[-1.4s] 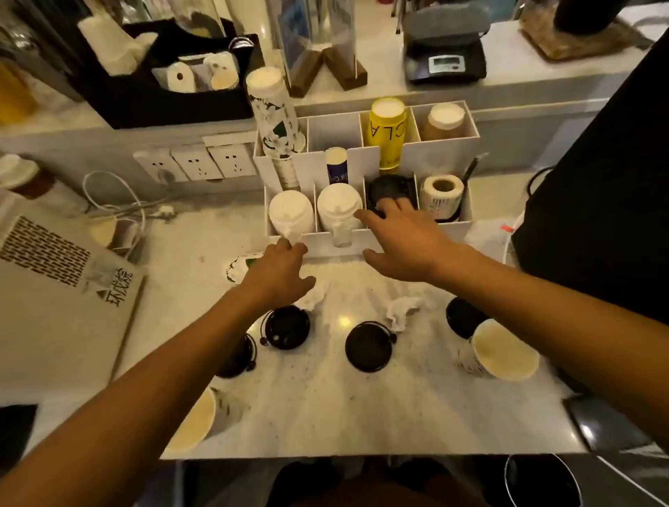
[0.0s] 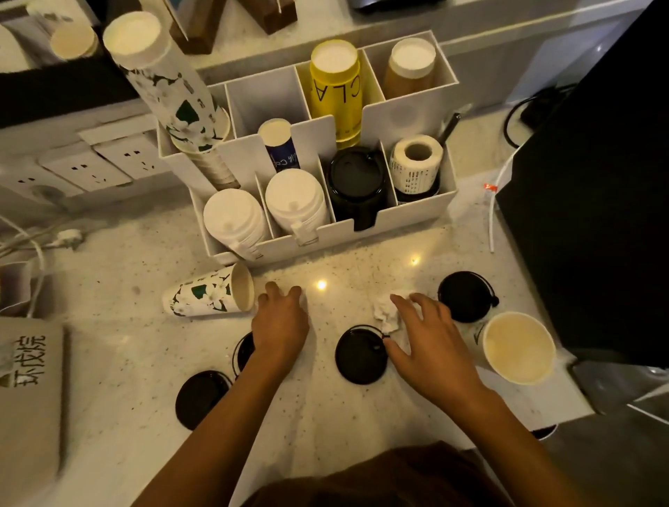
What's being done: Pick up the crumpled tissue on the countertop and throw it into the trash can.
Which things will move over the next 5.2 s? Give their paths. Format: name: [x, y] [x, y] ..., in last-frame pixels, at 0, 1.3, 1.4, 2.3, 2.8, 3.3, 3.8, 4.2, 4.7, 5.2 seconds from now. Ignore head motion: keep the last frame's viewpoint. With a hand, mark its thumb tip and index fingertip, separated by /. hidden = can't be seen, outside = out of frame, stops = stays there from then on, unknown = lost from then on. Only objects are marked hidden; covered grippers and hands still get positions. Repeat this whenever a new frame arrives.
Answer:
crumpled white tissue: hidden [314, 342] [313, 344] [313, 383] [277, 489] outside outside outside outside [555, 430]
crumpled white tissue: [387, 315] [382, 317] [382, 318] [403, 359] [381, 475] outside outside outside outside [595, 474]
left hand: [297, 309]/[297, 293] [309, 326]/[319, 314] [307, 328]/[318, 319] [333, 393]/[312, 357] [285, 468]/[301, 468] outside outside outside outside [553, 436]/[558, 432]
right hand: [384, 337]/[395, 293] [391, 318]/[381, 305] [391, 320]/[379, 305] [389, 366]/[391, 350] [367, 469]/[369, 458] outside outside outside outside [592, 473]/[588, 464]

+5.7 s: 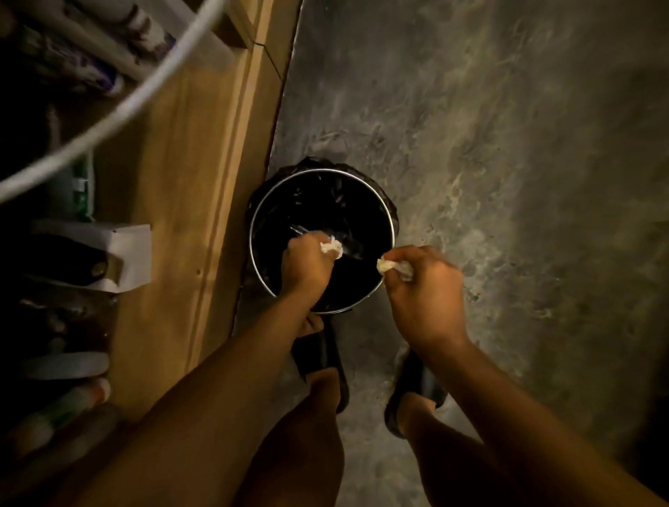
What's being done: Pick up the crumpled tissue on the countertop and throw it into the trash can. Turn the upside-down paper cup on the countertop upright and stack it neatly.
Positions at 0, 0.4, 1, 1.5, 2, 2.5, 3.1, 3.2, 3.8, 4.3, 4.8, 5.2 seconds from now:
crumpled white tissue: [331, 247] [335, 240] [334, 228] [334, 228] hidden hidden hidden hidden hidden hidden hidden hidden
crumpled white tissue: [393, 268] [387, 258] [330, 259] [352, 260] hidden hidden hidden hidden hidden hidden hidden hidden
left hand: [332, 248]/[329, 243] [346, 261]/[331, 239] [306, 291]/[278, 239] [320, 325]/[284, 243] unknown
right hand: [388, 266]/[383, 256] [384, 260]/[379, 248] [339, 263]/[336, 246] [380, 300]/[392, 253] unknown

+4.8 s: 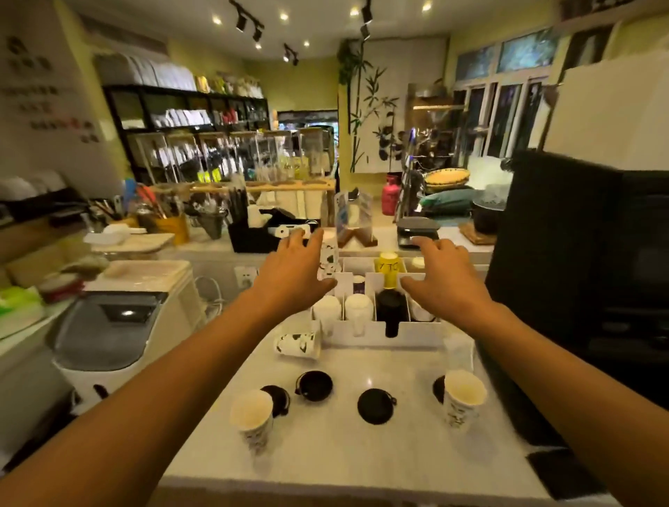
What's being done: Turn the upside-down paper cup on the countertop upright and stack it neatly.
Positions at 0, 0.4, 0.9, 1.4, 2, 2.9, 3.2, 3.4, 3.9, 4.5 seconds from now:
white floral paper cup: [298, 345] [298, 345] [298, 345] [298, 345] [298, 345] [290, 336] [285, 322] [297, 322] [333, 356] [328, 395]
left hand: [331, 279]/[315, 225] [279, 291]/[262, 245] [286, 276]/[271, 237] [290, 277]/[278, 245] [283, 322]/[280, 295] [279, 351]/[277, 334] [281, 342]/[272, 323] [295, 343]/[284, 323] [339, 369]/[321, 355] [336, 409]/[318, 399]
right hand: [397, 278]/[410, 238] [328, 275]/[338, 240] [332, 258]/[339, 231] [324, 269]/[330, 247] [305, 313]/[313, 299] [301, 335]/[308, 321] [303, 303]/[318, 300] [308, 299]/[322, 298] [339, 333]/[346, 320] [320, 356]/[321, 351]

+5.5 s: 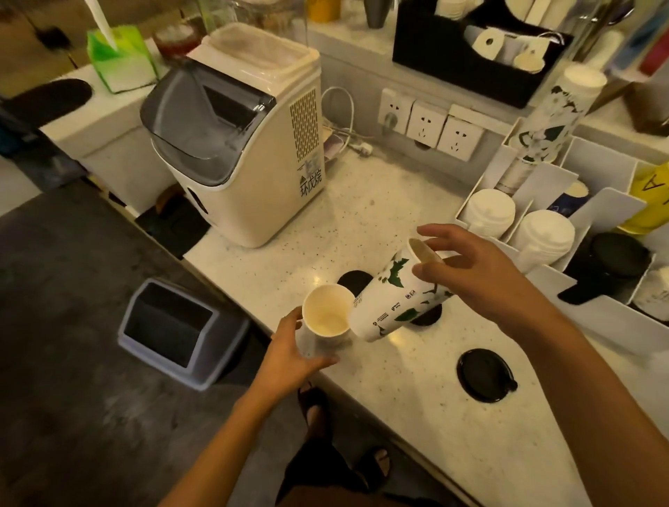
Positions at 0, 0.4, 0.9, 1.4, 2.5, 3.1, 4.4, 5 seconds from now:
white floral paper cup: [400, 292] [357, 265] [315, 282] [309, 307] [309, 298] [431, 324] [591, 370] [650, 411]
white floral paper cup: [329, 315] [325, 318] [318, 326] [316, 338] [317, 345] [389, 361] hidden [495, 407]
left hand: [342, 358]/[310, 306] [351, 338]/[320, 287] [350, 333]/[322, 293] [344, 333]/[325, 301] [333, 338]/[331, 313] [429, 358]/[413, 336] [511, 403]/[504, 382] [519, 424]/[498, 357]
right hand: [414, 263]/[415, 224] [370, 255]/[375, 213] [318, 324]/[308, 258] [315, 341]/[306, 287] [307, 299]/[316, 295] [399, 318]/[404, 311] [486, 347]/[492, 338] [647, 471]/outside

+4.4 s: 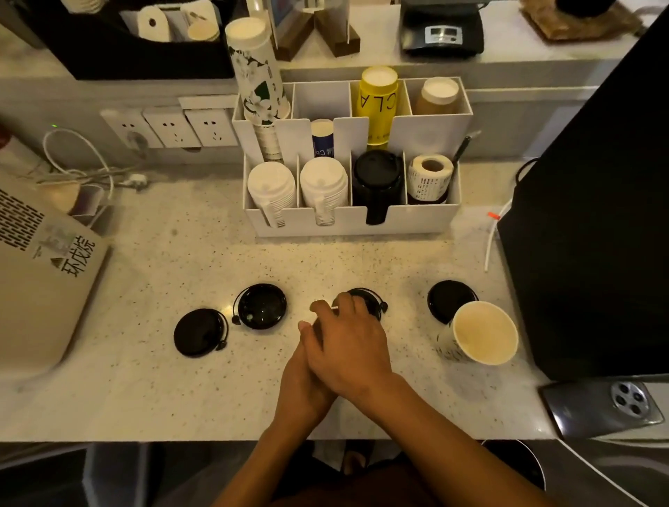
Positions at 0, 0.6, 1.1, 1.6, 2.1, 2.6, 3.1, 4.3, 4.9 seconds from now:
white floral paper cup: [317, 330] [362, 345] [359, 351] [325, 372] [325, 372] [325, 372] [325, 372] hidden hidden
white floral paper cup: hidden [334, 375] [333, 376] [325, 370] [325, 370] [325, 370] [325, 370] [318, 373] hidden
white jasmine-print paper cup: [478, 335] [476, 332] [461, 321] [444, 317] [384, 328] [353, 294] [355, 300] [347, 335] [326, 324]
left hand: [352, 355]/[344, 338] [363, 369]/[327, 320] [364, 369]/[329, 321] [360, 395]/[292, 315] [391, 397]/[316, 283] [357, 355]/[323, 286] [357, 382]/[309, 297] [362, 373]/[329, 311] [358, 372]/[332, 315]
right hand: [306, 324]/[317, 306] [448, 344]/[498, 293] [513, 320]/[512, 296] [496, 306]/[480, 303] [421, 313]/[418, 276] [363, 307]/[374, 231] [350, 320]/[356, 245] [336, 379]/[342, 302] [300, 325]/[313, 297]

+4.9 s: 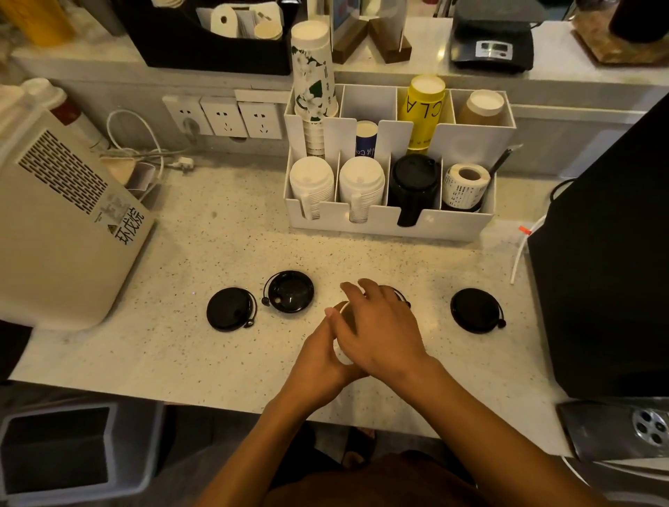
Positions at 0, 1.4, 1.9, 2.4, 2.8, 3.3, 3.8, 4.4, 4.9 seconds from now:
white floral paper cup: hidden hidden hidden hidden [354, 299] [315, 246] [264, 177] [271, 1] [309, 8]
white floral paper cup: hidden [344, 357] [346, 351] [348, 345] [329, 273] [292, 226] [242, 166] outside outside
white jasmine-print paper cup: [348, 317] [349, 313] [352, 312] [364, 317] [362, 317] [327, 275] [283, 218] [292, 62] [317, 55]
left hand: [383, 360]/[362, 303] [384, 362]/[365, 308] [347, 326]/[381, 373] [353, 315]/[382, 345] [335, 295]/[338, 289] [311, 254]/[296, 241] [267, 193]/[246, 176] [279, 39]/outside [312, 30]/outside
right hand: [332, 308]/[344, 285] [335, 303]/[356, 298] [336, 301]/[355, 301] [342, 305]/[356, 302] [328, 309]/[350, 267] [300, 264]/[322, 230] [336, 244]/[375, 237] [333, 244]/[374, 244] [332, 246]/[375, 244]

